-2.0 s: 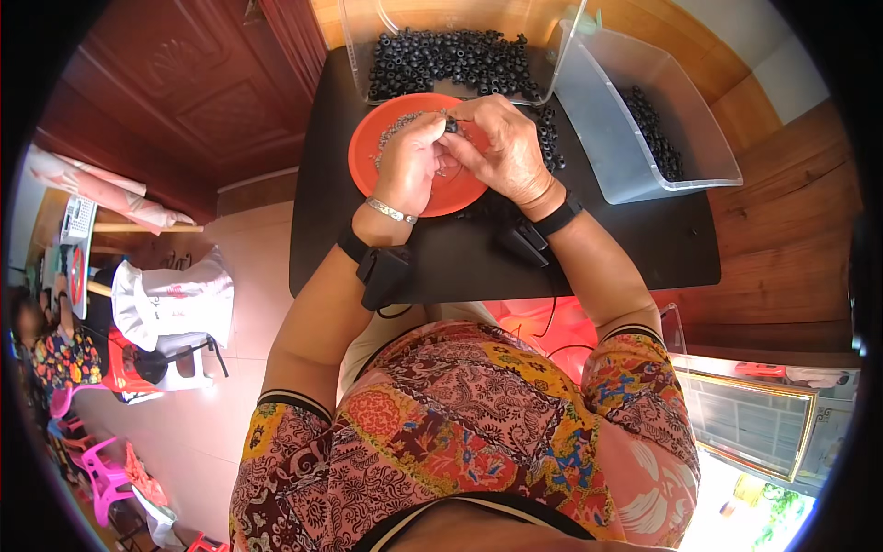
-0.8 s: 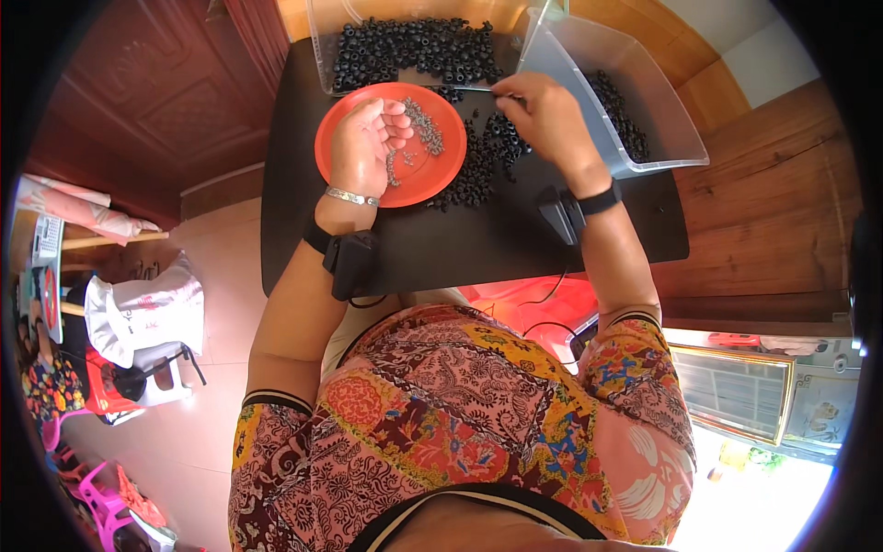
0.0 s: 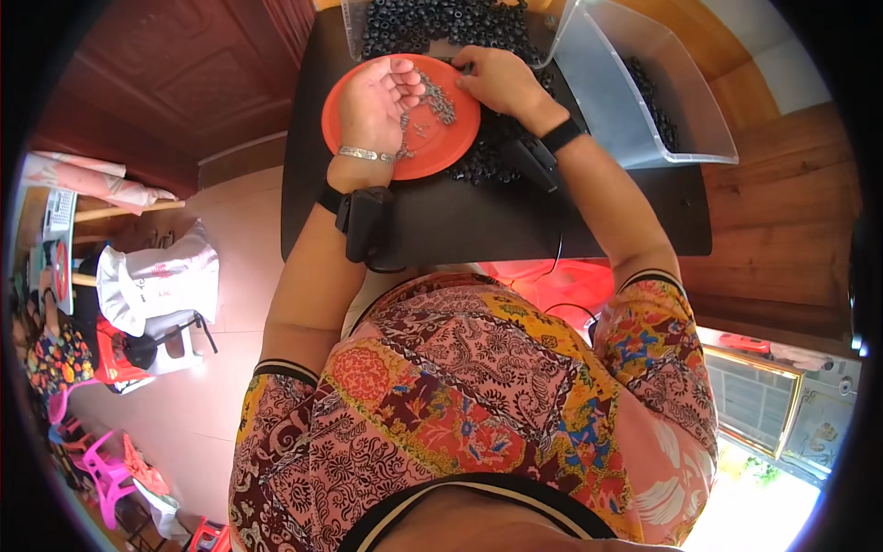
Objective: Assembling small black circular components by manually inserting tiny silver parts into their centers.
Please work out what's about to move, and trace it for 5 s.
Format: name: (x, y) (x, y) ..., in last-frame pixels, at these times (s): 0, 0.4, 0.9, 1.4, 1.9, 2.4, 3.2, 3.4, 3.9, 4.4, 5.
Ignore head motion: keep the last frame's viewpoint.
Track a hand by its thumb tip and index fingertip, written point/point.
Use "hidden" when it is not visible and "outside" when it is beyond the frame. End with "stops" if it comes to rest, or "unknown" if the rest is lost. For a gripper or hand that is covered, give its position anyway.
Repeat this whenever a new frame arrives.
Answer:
black circular component: hidden hidden hidden (449, 70) (436, 81) (437, 77) (439, 78) (425, 75) (416, 74) (417, 74) (391, 61)
left hand: (387, 61)/(406, 69) (378, 63)/(400, 71) (395, 66)/(416, 76) (413, 69)/(436, 83) (420, 74)/(437, 77) (419, 73)/(435, 75) (428, 75)/(442, 80) (415, 71)/(430, 79) (403, 71)/(422, 80) (403, 70)/(423, 79) (380, 61)/(400, 68)
right hand: (462, 79)/(459, 64) (483, 78)/(476, 66) (479, 136)/(474, 126) (458, 81)/(463, 65) (439, 94)/(439, 68) (440, 89)/(443, 71) (449, 88)/(448, 69) (470, 67)/(470, 56) (462, 108)/(462, 98) (469, 106)/(471, 101) (485, 69)/(482, 65)

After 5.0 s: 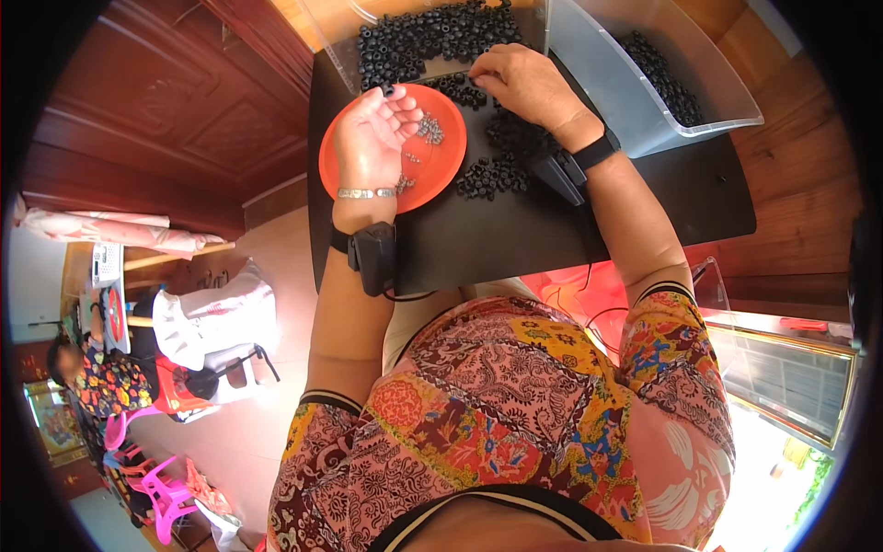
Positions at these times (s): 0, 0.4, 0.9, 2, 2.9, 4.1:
black circular component: (388, 90) (342, 104) (394, 218) (395, 214) (392, 213) hidden
left hand: (377, 91)/(398, 95) (321, 110)/(354, 106) (377, 218)/(401, 219) (377, 218)/(403, 215) (376, 216)/(401, 213) (393, 213)/(424, 204)
right hand: (484, 78)/(481, 73) (443, 127)/(436, 119) (426, 142)/(425, 136) (435, 133)/(427, 126) (416, 146)/(407, 137) (413, 218)/(410, 207)

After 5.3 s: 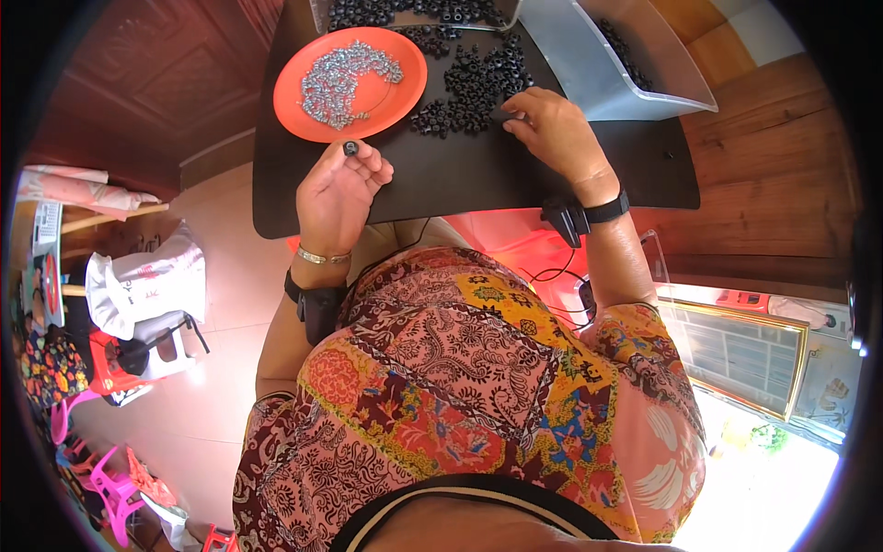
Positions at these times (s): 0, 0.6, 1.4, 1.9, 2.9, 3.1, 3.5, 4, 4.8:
small black cap: hidden (464, 118) (383, 133) (371, 146) (368, 148) (368, 147) (367, 144) (368, 148) hidden
left hand: (335, 151)/(358, 154) (337, 149)/(362, 152) (344, 146)/(371, 149) (351, 147)/(377, 151) (349, 146)/(375, 143) (347, 146)/(375, 140) (346, 144)/(372, 131) (345, 143)/(379, 135) (346, 150)/(375, 156)
right hand: (513, 122)/(513, 114) (477, 115)/(466, 110) (390, 132)/(377, 126) (379, 142)/(362, 141) (375, 143)/(360, 137) (375, 144)/(360, 138) (375, 160)/(364, 130) (373, 164)/(366, 134) (609, 4)/outside

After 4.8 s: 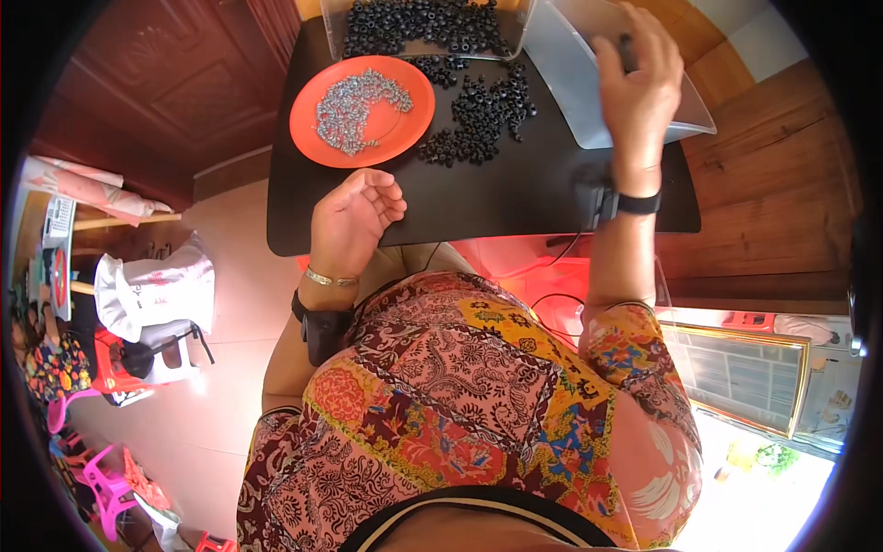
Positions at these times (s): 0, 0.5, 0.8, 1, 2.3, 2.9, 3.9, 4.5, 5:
black circular component: hidden hidden hidden hidden (432, 125) (385, 176) (381, 188) (379, 191) (374, 193)
left hand: (357, 175)/(384, 181) (354, 178)/(380, 182) (354, 178)/(380, 182) (354, 178)/(381, 181) (372, 167)/(402, 166) (367, 174)/(395, 160) (363, 184)/(388, 181) stops
right hand: (604, 34)/(618, 3) (505, 133)/(498, 125) (499, 123)/(490, 119) (498, 99)/(490, 95) (438, 142)/(424, 101) (390, 189)/(380, 156) (392, 195)/(375, 178) (386, 201)/(373, 180) (385, 197)/(367, 177)

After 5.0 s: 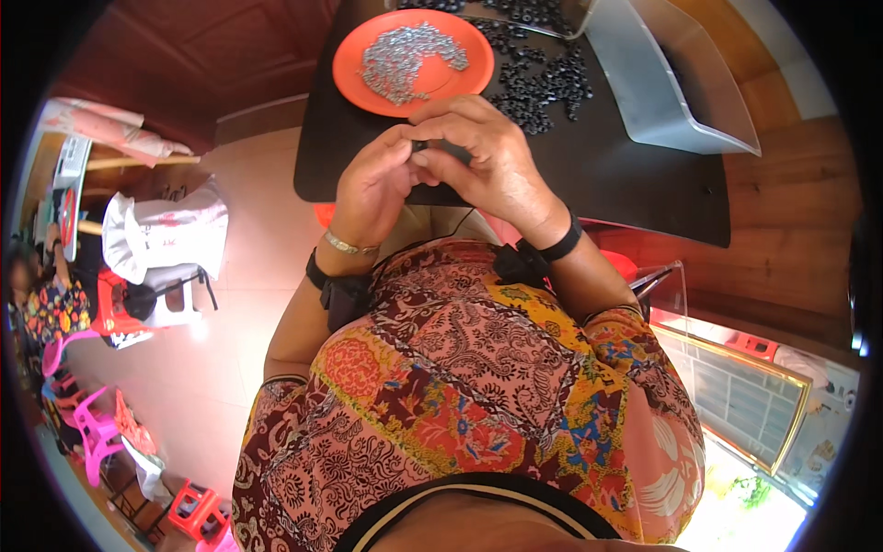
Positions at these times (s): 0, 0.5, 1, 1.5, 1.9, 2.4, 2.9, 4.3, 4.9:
black circular component: (418, 146) (427, 139) (373, 122) (379, 122) (384, 122) (382, 122) (385, 122) hidden hidden
left hand: (403, 139)/(433, 137) (409, 132)/(435, 135) (358, 124)/(379, 125) unknown
right hand: (429, 152)/(414, 128) (440, 147)/(428, 124) (433, 84)/(428, 76) (466, 56)/(460, 49) (415, 85)/(392, 81) (453, 54)/(438, 51) (420, 61)/(411, 59) (383, 124)/(381, 120) (395, 134)/(400, 132)

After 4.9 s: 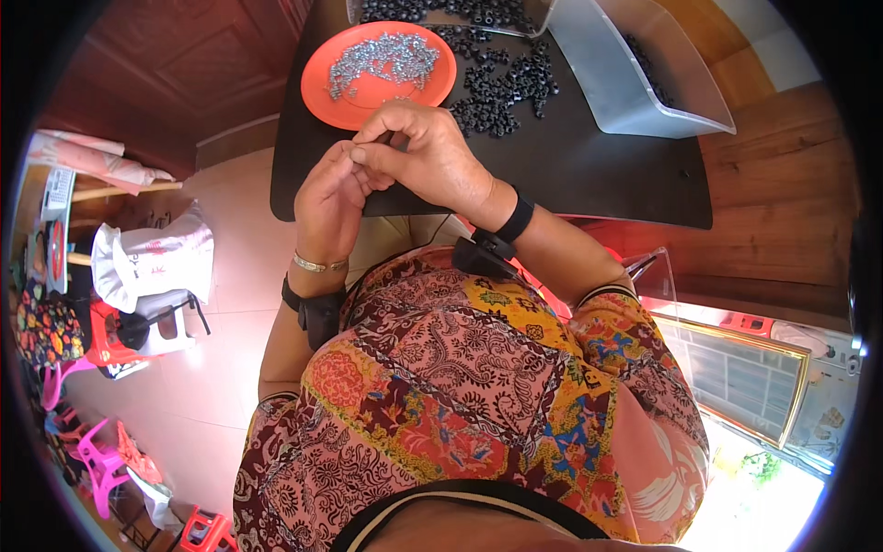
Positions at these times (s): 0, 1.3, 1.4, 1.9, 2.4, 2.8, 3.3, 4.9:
black circular component: hidden (347, 155) (348, 154) (348, 155) (349, 156) (349, 157) (374, 146) (423, 100)
tiny silver part: hidden (346, 153) (348, 154) (348, 155) (349, 155) (349, 155) (374, 146) hidden
small black cap: hidden hidden hidden hidden (461, 79) (439, 94) (401, 118) (426, 100)
left hand: (341, 151)/(370, 151) (334, 157)/(353, 160) (334, 156)/(353, 160) unknown
right hand: (361, 152)/(365, 150) (464, 125)/(460, 115) (463, 122)/(460, 113) (467, 105)/(461, 94) (470, 79)/(457, 76) (453, 90)/(438, 86) (412, 109)/(402, 108) (423, 123)/(424, 83)

